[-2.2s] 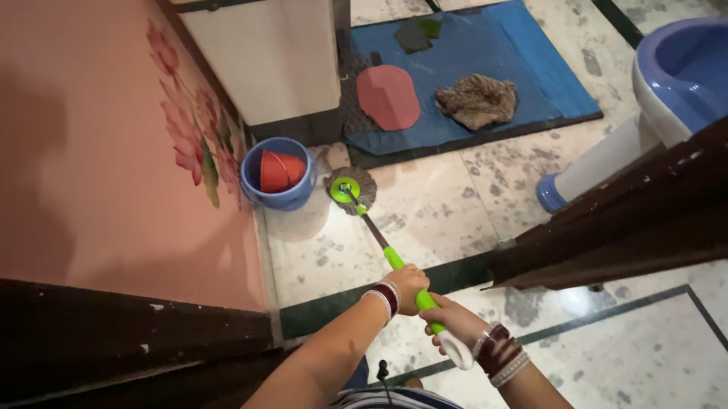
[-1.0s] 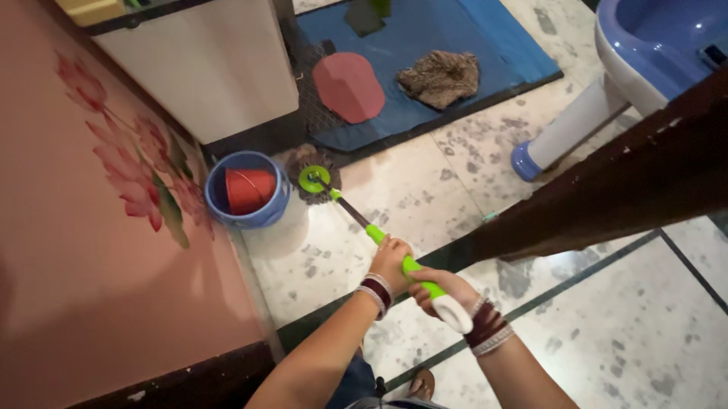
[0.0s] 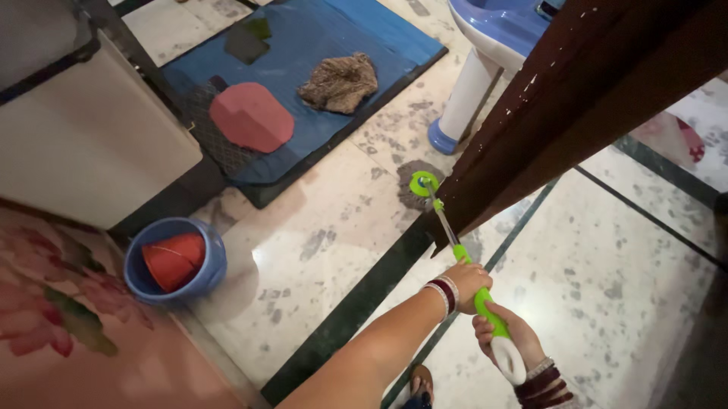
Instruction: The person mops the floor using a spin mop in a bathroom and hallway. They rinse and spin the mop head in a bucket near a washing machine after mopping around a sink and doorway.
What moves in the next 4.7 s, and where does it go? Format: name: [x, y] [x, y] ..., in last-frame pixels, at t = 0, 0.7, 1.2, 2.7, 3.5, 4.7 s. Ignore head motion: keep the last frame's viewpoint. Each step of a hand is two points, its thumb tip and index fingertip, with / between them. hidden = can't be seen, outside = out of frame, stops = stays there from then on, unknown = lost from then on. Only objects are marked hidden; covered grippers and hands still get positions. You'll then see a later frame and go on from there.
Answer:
green-handled spin mop: [458, 250] [384, 204] [355, 237] [439, 296] [419, 269] [382, 256]
left hand: [481, 303]/[481, 294] [399, 241]/[406, 233] [387, 276]/[387, 264] [519, 318]/[495, 299] [445, 301]/[442, 295] [422, 274]/[406, 270]
right hand: [490, 304]/[484, 312] [382, 256]/[384, 235] [377, 305]/[379, 264] [540, 320]/[505, 315] [446, 334]/[437, 297] [432, 298]/[422, 301]

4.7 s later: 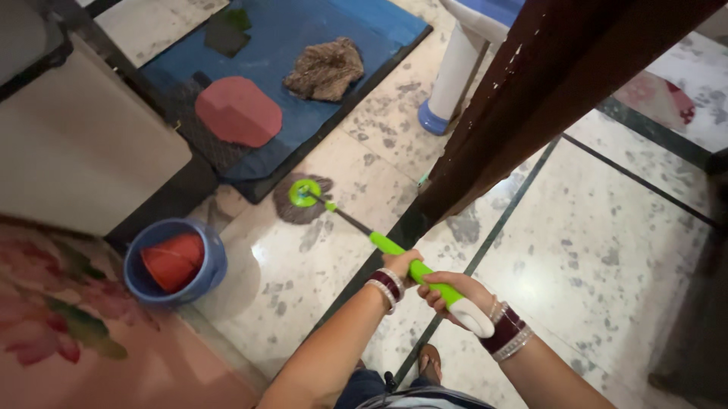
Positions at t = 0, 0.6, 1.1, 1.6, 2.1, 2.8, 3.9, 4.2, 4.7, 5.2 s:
green-handled spin mop: [379, 240] [409, 209] [384, 180] [358, 177] [383, 136] [399, 158] [438, 263] [462, 286] [561, 380] outside
left hand: [420, 254]/[403, 252] [421, 243]/[417, 236] [362, 217]/[353, 210] [306, 211]/[302, 207] [353, 203]/[351, 208] [319, 229]/[320, 229] [346, 331]/[349, 330] [374, 336]/[379, 336] outside outside
right hand: [429, 276]/[420, 280] [410, 249]/[406, 258] [361, 205]/[352, 214] [307, 211]/[300, 217] [359, 163]/[360, 167] [380, 202]/[388, 196] [453, 305]/[457, 309] [482, 329]/[487, 332] outside outside

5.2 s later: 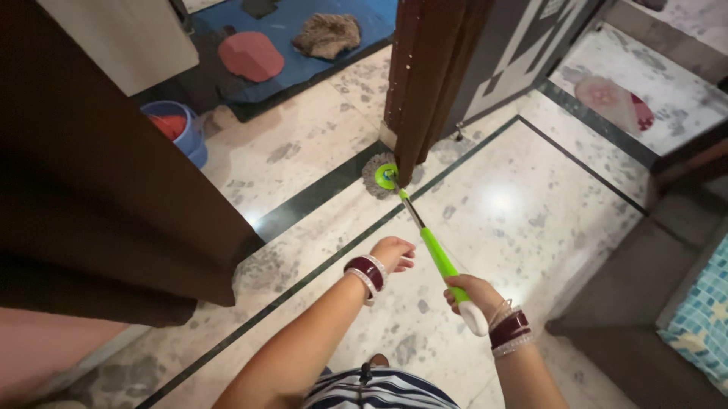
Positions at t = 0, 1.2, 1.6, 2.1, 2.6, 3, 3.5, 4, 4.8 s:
green-handled spin mop: [425, 233] [371, 225] [382, 219] [362, 224] [320, 266] [278, 294] [297, 281] [384, 244] [317, 164]
left hand: [410, 246]/[412, 249] [319, 271]/[325, 273] [342, 266]/[347, 268] [320, 285]/[320, 283] [353, 303]/[350, 289] [327, 302]/[316, 295] [343, 289]/[328, 277] [416, 268]/[415, 261] [343, 200]/[346, 189]
right hand: [449, 279]/[448, 283] [370, 275]/[373, 276] [397, 262]/[395, 270] [367, 286]/[373, 278] [349, 345]/[348, 327] [328, 332]/[331, 326] [348, 299]/[347, 310] [429, 283]/[419, 294] [337, 203]/[341, 181]

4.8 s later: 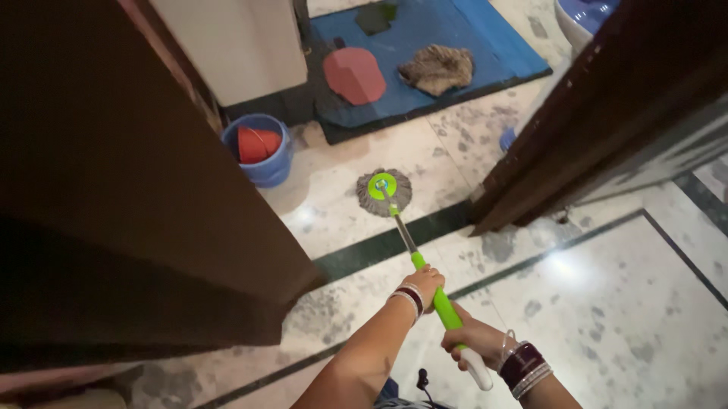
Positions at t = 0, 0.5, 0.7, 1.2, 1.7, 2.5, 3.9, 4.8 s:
green-handled spin mop: [417, 259] [366, 208] [363, 176] [352, 141] [361, 161] [365, 260] [345, 220] [304, 197]
left hand: [432, 298]/[439, 287] [383, 242]/[390, 232] [364, 221]/[370, 208] [334, 198]/[335, 195] [339, 218]/[329, 207] [366, 267]/[355, 266] [374, 246]/[376, 251] [294, 196]/[292, 188]
right hand: [445, 344]/[447, 300] [393, 267]/[390, 239] [388, 221]/[383, 211] [374, 176]/[376, 176] [386, 199]/[387, 200] [405, 306]/[401, 296] [371, 269]/[367, 261] [329, 182]/[320, 187]

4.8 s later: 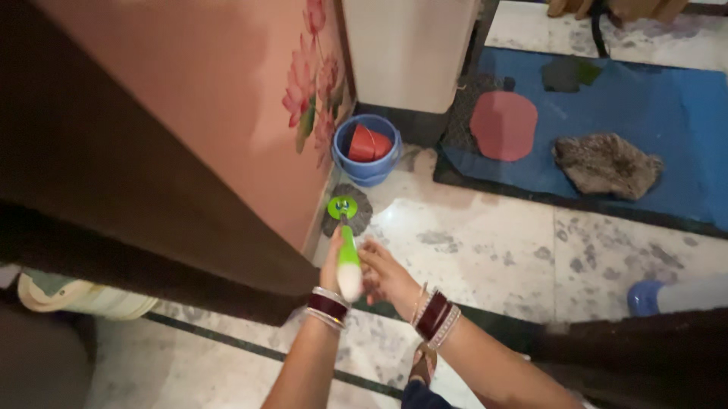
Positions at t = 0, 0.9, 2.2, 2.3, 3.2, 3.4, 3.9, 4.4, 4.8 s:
green-handled spin mop: [347, 241] [318, 112] [304, 84] [310, 79] [311, 83] [329, 80] [370, 73] [379, 88] [408, 134]
blue bucket holding a small red bucket: [366, 149] [366, 149] [366, 149] [366, 149] [373, 159] [406, 156] [494, 165] [486, 161] [486, 161]
left hand: [336, 236]/[344, 225] [324, 97]/[311, 101] [315, 79]/[315, 89] [322, 76]/[322, 84] [326, 84]/[325, 89] [341, 81]/[342, 86] [380, 76]/[377, 80] [385, 95]/[381, 90] [406, 143]/[405, 139]
right hand: [363, 254]/[357, 249] [364, 156]/[364, 138] [382, 149]/[381, 154] [381, 156]/[380, 162] [391, 171]/[394, 180] [425, 176]/[423, 180] [476, 184]/[474, 186] [457, 139]/[450, 143] [475, 10]/[445, 8]

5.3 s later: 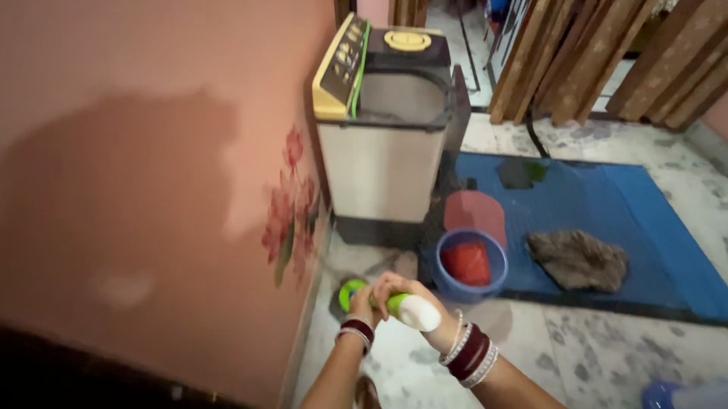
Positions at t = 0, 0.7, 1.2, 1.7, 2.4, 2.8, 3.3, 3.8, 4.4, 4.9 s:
green-handled spin mop: [384, 302] outside outside outside [400, 284] [397, 321] outside outside [379, 368] [357, 403]
left hand: [383, 293]/[381, 286] outside outside outside [399, 246]/[415, 247] [402, 273]/[420, 288] outside outside outside outside
right hand: [397, 288]/[387, 308] outside outside outside [424, 258]/[392, 291] [421, 284]/[386, 317] outside outside outside outside

